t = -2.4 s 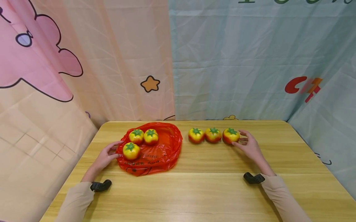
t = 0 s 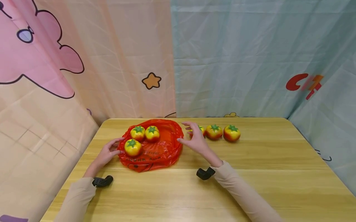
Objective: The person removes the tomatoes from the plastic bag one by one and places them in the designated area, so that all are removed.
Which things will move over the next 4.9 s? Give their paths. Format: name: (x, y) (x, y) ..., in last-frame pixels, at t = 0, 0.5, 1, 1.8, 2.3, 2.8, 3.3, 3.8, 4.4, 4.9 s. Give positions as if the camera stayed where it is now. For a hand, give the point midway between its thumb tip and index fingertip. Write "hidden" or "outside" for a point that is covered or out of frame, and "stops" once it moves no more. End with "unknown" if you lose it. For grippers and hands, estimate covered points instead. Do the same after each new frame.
yellow-red tomato: (152, 133) (152, 133) (152, 133) (152, 133) (152, 133) (152, 133) (153, 133) (155, 130) (161, 129) (169, 131)
right hand: (178, 132) (164, 132) (155, 129) (151, 129) (151, 131) (151, 133) (151, 133) (153, 130) (159, 129) (167, 132)

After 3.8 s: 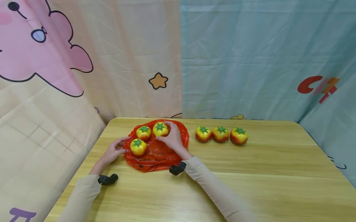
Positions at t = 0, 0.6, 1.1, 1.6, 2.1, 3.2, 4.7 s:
yellow-red tomato: (161, 130) (167, 129) (175, 131) (185, 135) (193, 136) (203, 149) (201, 147)
right hand: (159, 130) (165, 129) (173, 133) (182, 136) (192, 138) (201, 151) (208, 147)

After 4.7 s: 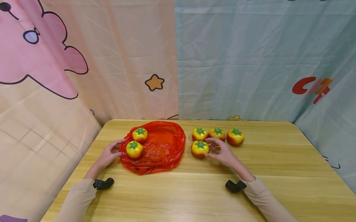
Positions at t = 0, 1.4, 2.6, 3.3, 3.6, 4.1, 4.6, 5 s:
right hand: (204, 148) (178, 141) (147, 145) (138, 144) (134, 145) (132, 149) stops

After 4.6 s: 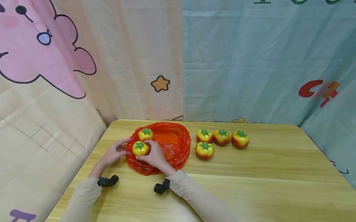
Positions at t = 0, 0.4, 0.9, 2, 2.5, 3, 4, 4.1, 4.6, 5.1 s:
yellow-red tomato: (140, 149) (140, 149) (140, 145) (166, 139) (177, 140) (191, 141) (217, 144) (219, 145) (224, 148) (225, 151)
right hand: (138, 150) (138, 150) (137, 146) (164, 142) (176, 142) (189, 143) (216, 146) (218, 146) (224, 149) (226, 152)

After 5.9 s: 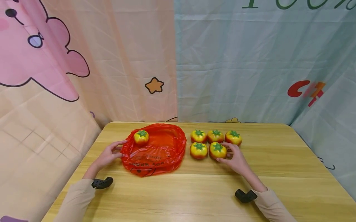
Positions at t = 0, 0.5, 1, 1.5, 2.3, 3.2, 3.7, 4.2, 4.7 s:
right hand: (219, 152) (219, 151) (218, 149) (209, 143) (179, 137) (155, 130) (149, 129) (145, 125) (141, 126)

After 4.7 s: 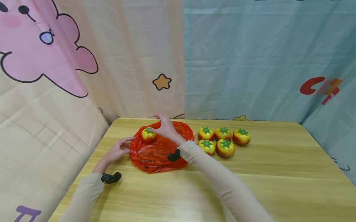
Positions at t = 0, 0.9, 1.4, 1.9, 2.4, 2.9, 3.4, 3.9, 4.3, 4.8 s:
yellow-red tomato: (149, 136) (149, 134) (148, 136) (147, 138) (147, 138) (148, 138) (152, 136) (161, 134) (170, 136) (183, 139)
right hand: (149, 123) (145, 133) (146, 135) (146, 138) (145, 138) (146, 139) (150, 136) (159, 135) (168, 137) (181, 140)

